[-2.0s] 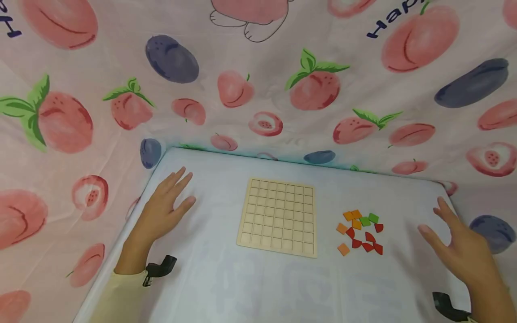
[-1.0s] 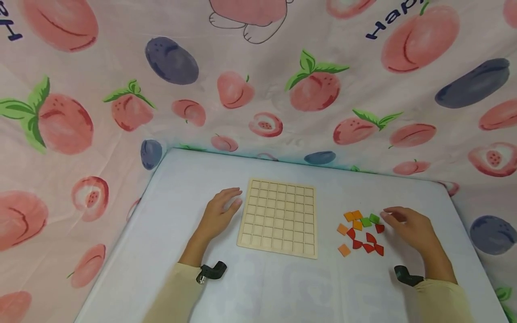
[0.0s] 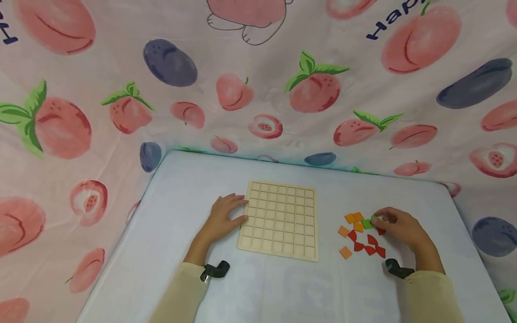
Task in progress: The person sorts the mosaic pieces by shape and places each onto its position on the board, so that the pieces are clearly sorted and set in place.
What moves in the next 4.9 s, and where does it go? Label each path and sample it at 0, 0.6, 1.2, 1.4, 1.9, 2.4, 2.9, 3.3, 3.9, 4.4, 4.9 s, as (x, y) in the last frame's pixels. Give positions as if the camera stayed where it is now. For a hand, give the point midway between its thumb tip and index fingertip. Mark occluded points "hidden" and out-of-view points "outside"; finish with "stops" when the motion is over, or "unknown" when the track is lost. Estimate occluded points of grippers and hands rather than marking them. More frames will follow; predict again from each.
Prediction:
green square tile: (375, 219) (376, 220) (375, 217) (371, 215) (355, 211) (333, 206) (308, 204) (293, 203) (277, 203) (264, 202) (260, 202)
right hand: (374, 218) (373, 219) (373, 214) (369, 211) (356, 207) (337, 203) (312, 202) (297, 201) (281, 200) (268, 199) (263, 198)

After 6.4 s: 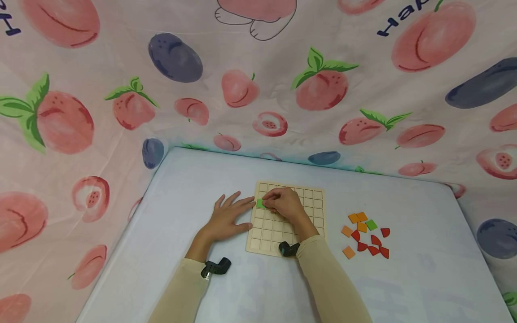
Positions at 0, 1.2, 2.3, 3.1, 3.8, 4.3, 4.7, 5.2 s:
right hand: (264, 200) (264, 201) (265, 201) (299, 202) (348, 206) (370, 215) (372, 220) (370, 223)

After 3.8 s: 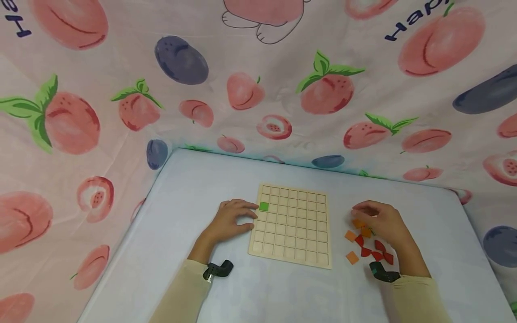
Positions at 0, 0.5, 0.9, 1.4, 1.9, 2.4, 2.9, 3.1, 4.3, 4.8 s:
green square tile: (375, 229) (375, 229) (374, 230) (375, 228) (375, 229) (376, 229) (374, 222) (364, 216) (296, 207) (277, 207)
right hand: (352, 210) (374, 220) (376, 224) (373, 227) (375, 229) (376, 228) (377, 219) (366, 213) (299, 206) (280, 204)

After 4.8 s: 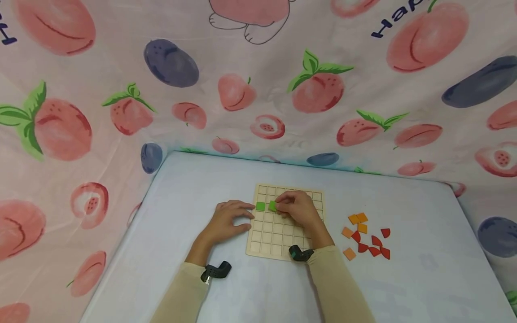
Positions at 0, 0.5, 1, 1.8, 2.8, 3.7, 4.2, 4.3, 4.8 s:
right hand: (276, 204) (273, 203) (273, 204) (273, 205) (317, 201) (362, 213) (364, 217) stops

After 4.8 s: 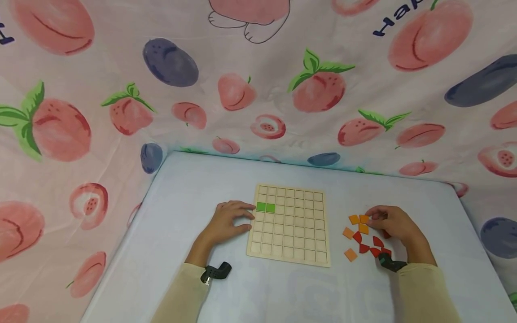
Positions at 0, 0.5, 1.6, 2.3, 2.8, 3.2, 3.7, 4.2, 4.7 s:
orange square tile: (364, 219) (366, 220) (332, 212) (302, 207) (285, 206) (281, 208) stops
right hand: (366, 219) (369, 220) (336, 210) (305, 205) (288, 203) (283, 205) stops

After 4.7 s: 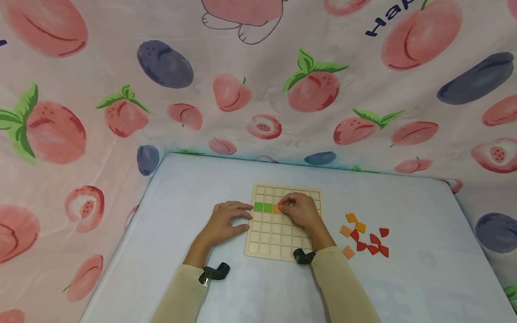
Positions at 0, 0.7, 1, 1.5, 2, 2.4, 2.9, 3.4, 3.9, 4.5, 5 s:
right hand: (280, 206) (280, 205) (280, 207) (280, 208) (287, 206) (314, 205) (348, 209) (351, 218) stops

